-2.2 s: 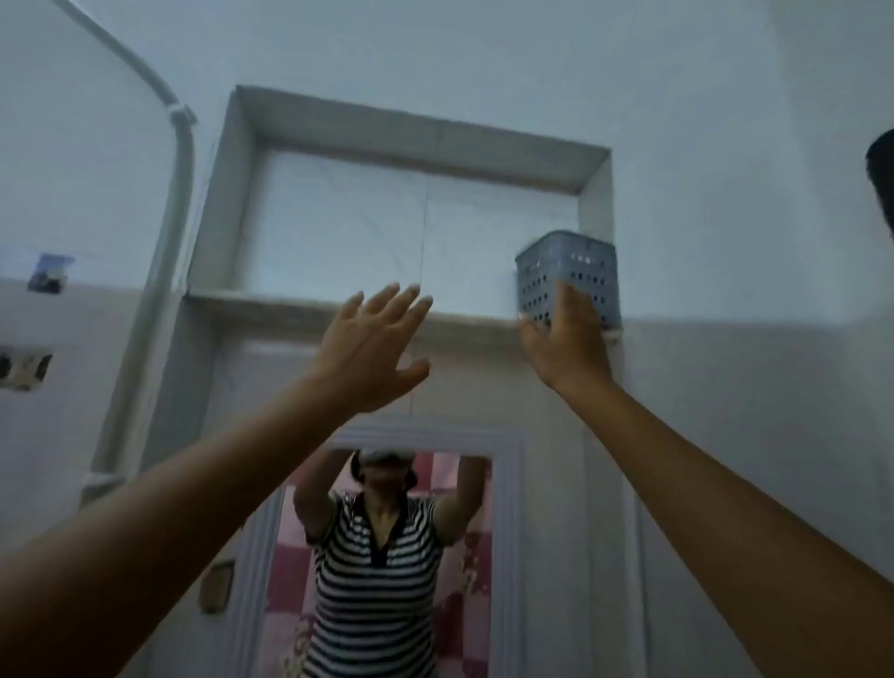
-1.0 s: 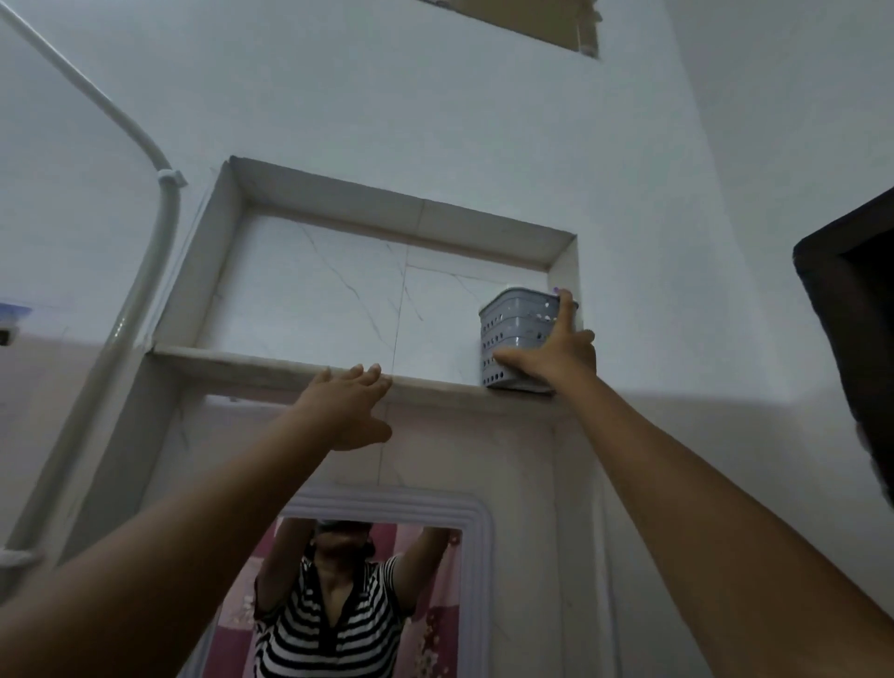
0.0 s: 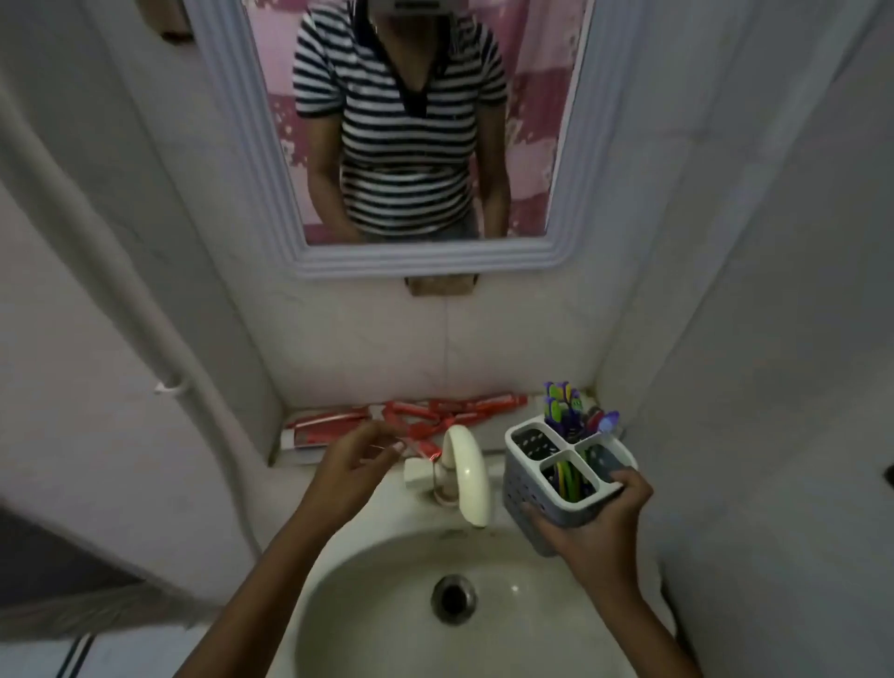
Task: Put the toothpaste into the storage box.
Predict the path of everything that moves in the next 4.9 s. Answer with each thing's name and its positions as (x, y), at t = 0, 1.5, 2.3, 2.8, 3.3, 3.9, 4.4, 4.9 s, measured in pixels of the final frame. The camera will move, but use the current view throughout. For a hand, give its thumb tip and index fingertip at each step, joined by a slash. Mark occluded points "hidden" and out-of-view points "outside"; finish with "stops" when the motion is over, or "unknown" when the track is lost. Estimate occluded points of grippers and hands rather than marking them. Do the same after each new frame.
gray perforated storage box: (562, 482) (542, 483) (539, 475) (536, 478) (539, 485) (541, 477) stops
red toothpaste tube: (413, 411) (517, 442) (514, 454) (510, 455) (510, 459) stops
bunch of red toothpaste tubes: (489, 405) (489, 405) (506, 401) (551, 373) (574, 473) stops
red toothpaste tube: (454, 421) (454, 421) (454, 421) (454, 421) (461, 424) (470, 427) (466, 374) (504, 411)
left hand: (401, 448)/(412, 438) (511, 440)/(519, 432) (499, 410)/(489, 404) (529, 351)/(545, 352) (603, 426)/(629, 408) (444, 439)/(444, 429) (455, 353)/(460, 350) (493, 375)/(499, 377)
right hand: (522, 518)/(595, 473) (500, 515)/(594, 465) (495, 513)/(590, 462) (499, 509)/(594, 467) (499, 514)/(594, 464) stops

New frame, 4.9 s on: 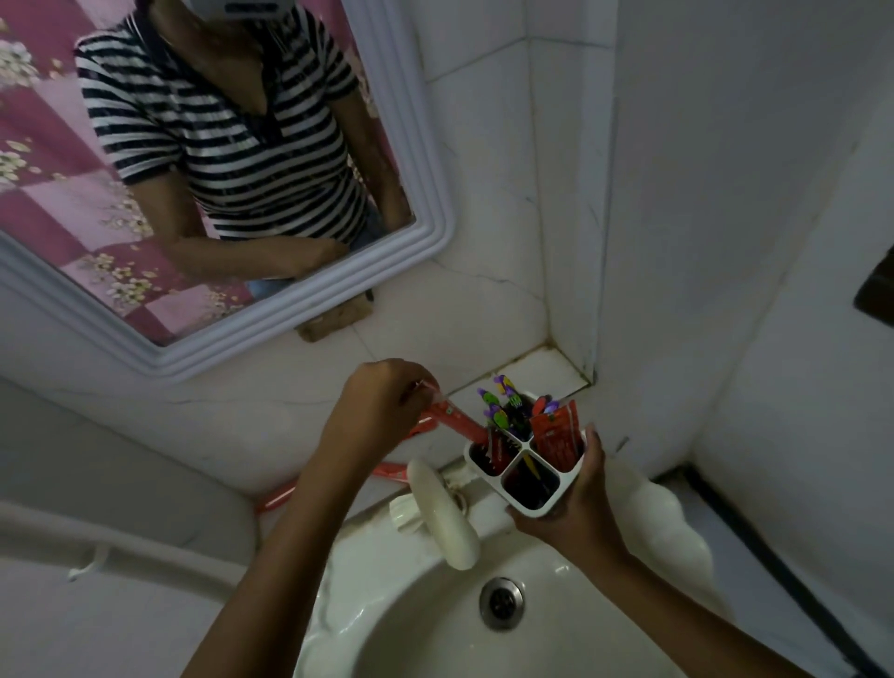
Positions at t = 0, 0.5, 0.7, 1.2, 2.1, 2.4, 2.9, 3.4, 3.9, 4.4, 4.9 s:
red toothpaste tube: (455, 419) (484, 448) (484, 449) (483, 450) hidden hidden hidden hidden hidden hidden hidden
red toothpaste tube: (390, 471) (390, 471) (386, 470) (392, 417) (495, 449) (493, 449) (492, 448) (493, 448) (494, 449) (492, 449) hidden
red toothpaste tube: (419, 426) (419, 426) (419, 426) (419, 426) (409, 429) (407, 429) (418, 422) (500, 451) (539, 480) (537, 479) (543, 486)
red toothpaste tube: (278, 496) (278, 496) (278, 496) (278, 496) (278, 496) (278, 496) (278, 496) (278, 496) (315, 468) (345, 460) (510, 449)
left hand: (427, 389)/(436, 387) (448, 400)/(448, 397) (380, 458)/(394, 441) (404, 431)/(397, 420) (467, 429)/(467, 424) (386, 434)/(397, 416) (414, 434)/(414, 420) (505, 465)/(502, 442) (327, 471)/(327, 457) (357, 460)/(353, 453) (512, 464)/(500, 452)

